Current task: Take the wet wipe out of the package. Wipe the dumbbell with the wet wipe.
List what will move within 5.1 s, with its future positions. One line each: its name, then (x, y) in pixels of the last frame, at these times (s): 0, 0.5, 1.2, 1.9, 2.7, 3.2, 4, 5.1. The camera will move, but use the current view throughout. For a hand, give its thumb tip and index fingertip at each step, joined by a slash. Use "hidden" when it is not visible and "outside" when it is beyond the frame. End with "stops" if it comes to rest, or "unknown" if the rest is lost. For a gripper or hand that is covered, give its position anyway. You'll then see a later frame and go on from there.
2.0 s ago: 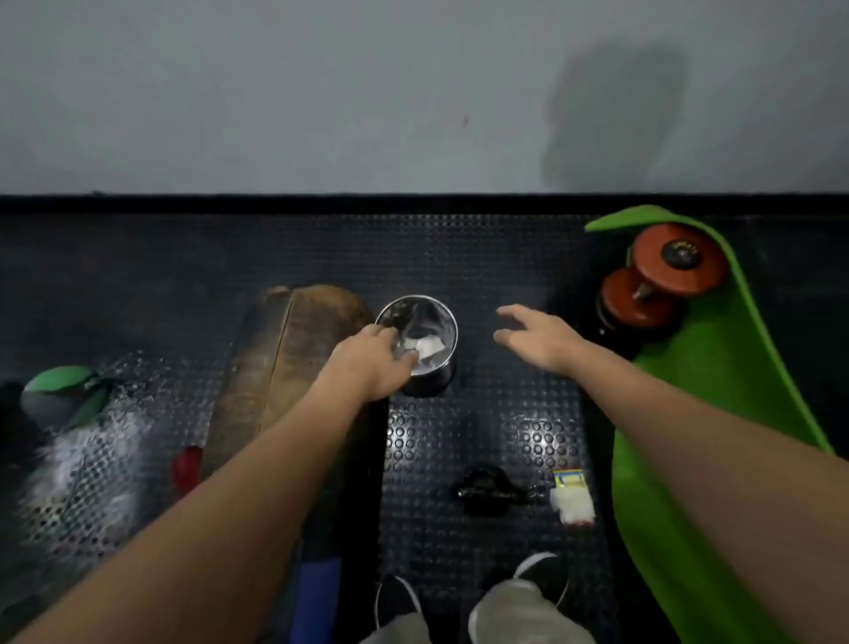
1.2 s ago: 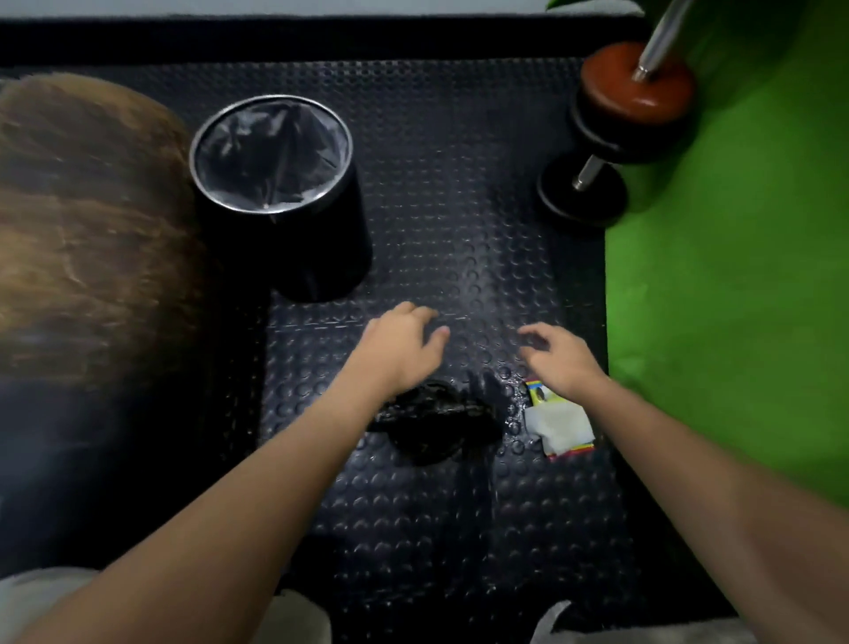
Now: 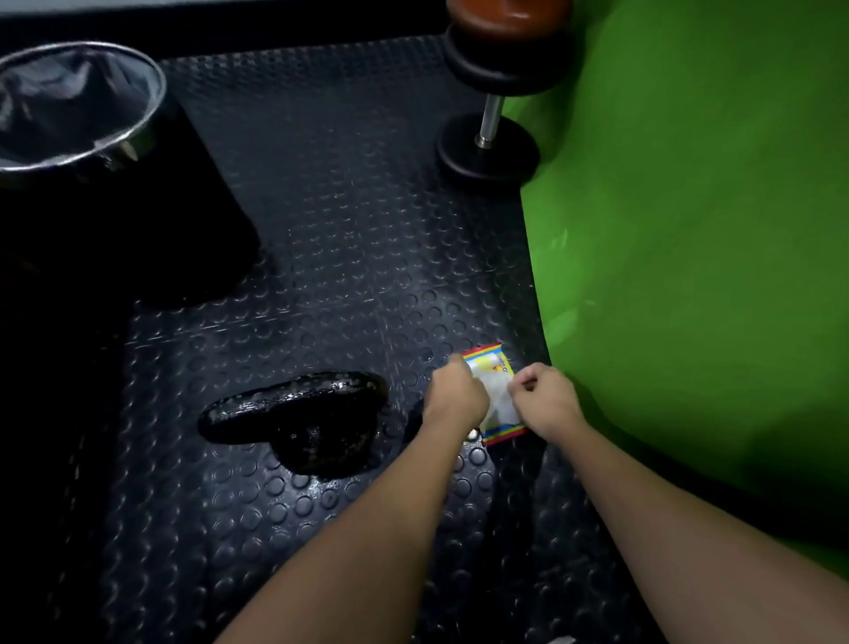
white wet wipe: (496, 396) (390, 336) (316, 402) (272, 405) (336, 377) (356, 395) (307, 385) (349, 383)
left hand: (468, 379)/(464, 376) (343, 287)/(354, 289) (243, 382)/(249, 381) (222, 385)/(259, 402) (212, 379)/(252, 397) (218, 379)/(246, 373) (241, 381)/(256, 395) (222, 381)/(249, 396)
right hand: (515, 386)/(512, 388) (429, 306)/(431, 305) (356, 364)/(354, 339) (299, 372)/(306, 383) (365, 354)/(357, 357) (383, 366)/(378, 359) (340, 359)/(333, 380) (378, 364)/(372, 355)

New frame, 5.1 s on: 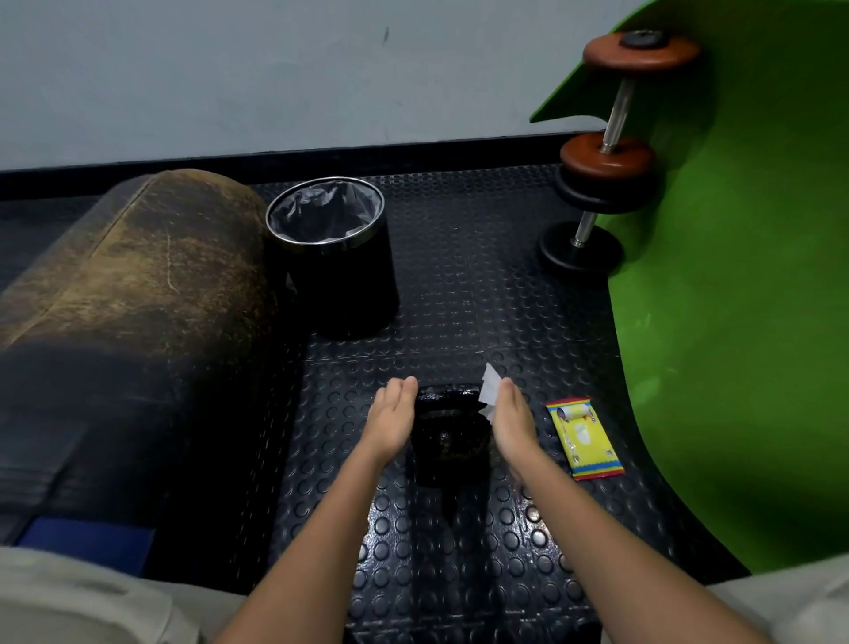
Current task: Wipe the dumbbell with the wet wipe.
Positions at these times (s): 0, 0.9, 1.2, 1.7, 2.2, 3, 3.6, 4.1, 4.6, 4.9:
white wet wipe: (490, 390) (456, 390) (470, 394) (446, 394) (470, 384) (448, 387) (459, 381) (476, 382) (449, 392) (481, 381)
right hand: (509, 381)/(499, 379) (479, 375)/(469, 395) (490, 382)/(476, 381) (464, 383)/(455, 391) (490, 373)/(478, 388) (470, 377)/(461, 391) (483, 374)/(470, 393) (495, 381)/(486, 407) (470, 390)/(460, 381) (501, 378)/(486, 395)

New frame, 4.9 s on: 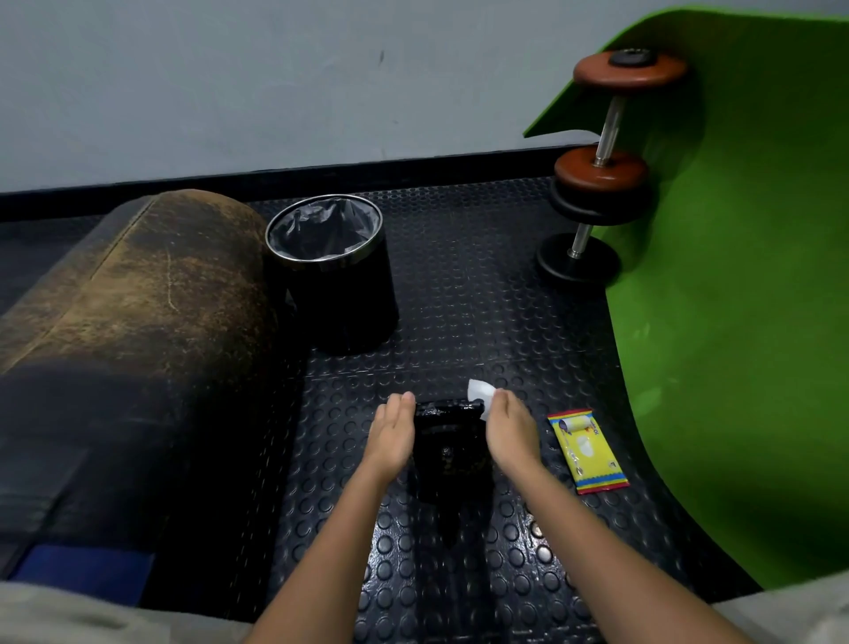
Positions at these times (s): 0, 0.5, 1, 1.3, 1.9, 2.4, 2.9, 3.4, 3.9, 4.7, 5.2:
white wet wipe: (482, 396) (482, 397) (445, 403) (492, 394) (481, 393) (476, 400) (460, 403) (444, 404) (457, 401) (448, 406) (446, 404)
right hand: (501, 392)/(487, 409) (500, 397)/(487, 413) (466, 402)/(453, 393) (510, 399)/(492, 408) (504, 394)/(488, 408) (496, 402)/(484, 403) (483, 411)/(475, 393) (465, 406)/(455, 395) (481, 392)/(472, 414) (475, 408)/(463, 397) (469, 398)/(457, 404)

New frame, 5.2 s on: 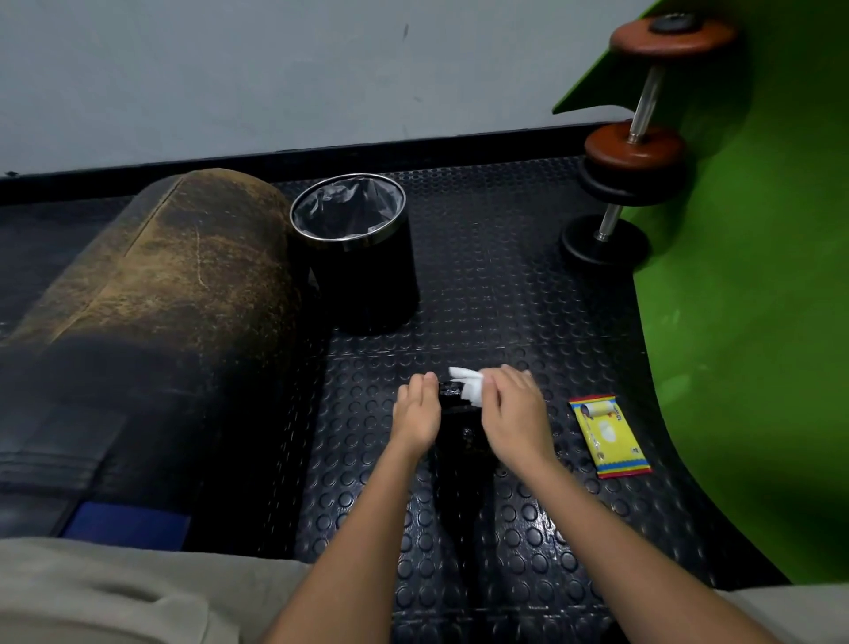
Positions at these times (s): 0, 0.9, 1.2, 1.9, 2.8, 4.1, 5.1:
white wet wipe: (468, 384) (500, 379) (480, 382) (483, 386) (494, 377) (476, 386) (511, 387)
right hand: (492, 378)/(479, 384) (522, 386)/(511, 382) (499, 378)/(487, 382) (490, 386)/(491, 373) (513, 377)/(501, 376) (489, 380)/(478, 373) (529, 383)/(512, 372)

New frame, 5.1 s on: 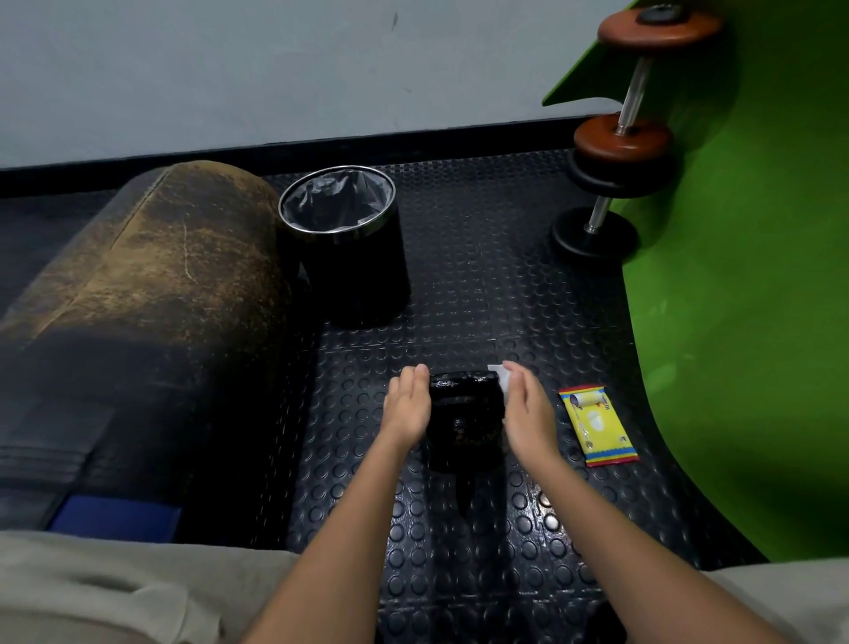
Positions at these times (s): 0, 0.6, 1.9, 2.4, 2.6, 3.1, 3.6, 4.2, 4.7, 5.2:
white wet wipe: (500, 377) (468, 381) (511, 392) (477, 373) (499, 366) (500, 365) (503, 366) (471, 367) (497, 370) (463, 375)
right hand: (517, 373)/(501, 362) (488, 373)/(471, 365) (526, 387)/(503, 402) (498, 368)/(485, 370) (522, 367)/(513, 380) (518, 373)/(502, 373) (518, 371)/(493, 378) (489, 365)/(474, 377) (509, 364)/(494, 374) (476, 354)/(480, 382)

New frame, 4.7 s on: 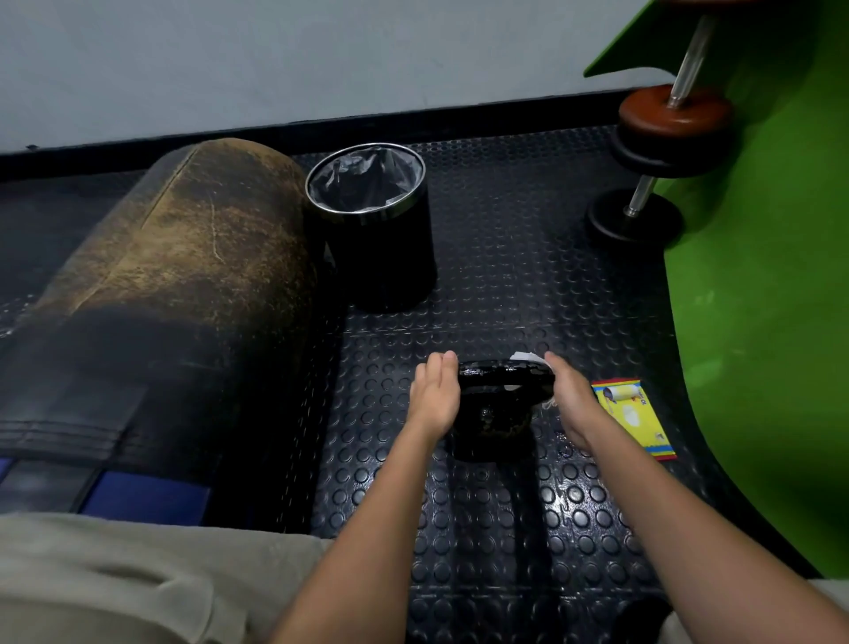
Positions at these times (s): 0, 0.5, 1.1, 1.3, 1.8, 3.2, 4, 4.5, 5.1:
white wet wipe: (529, 360) (495, 365) (527, 360) (509, 394) (518, 376) (497, 360) (521, 375) (525, 380) (519, 377)
right hand: (543, 354)/(525, 364) (509, 343)/(513, 372) (542, 354)/(528, 374) (509, 340)/(513, 379) (533, 351)/(537, 380) (517, 363)/(508, 354) (539, 354)/(511, 345) (574, 365)/(510, 372) (566, 341)/(499, 356)

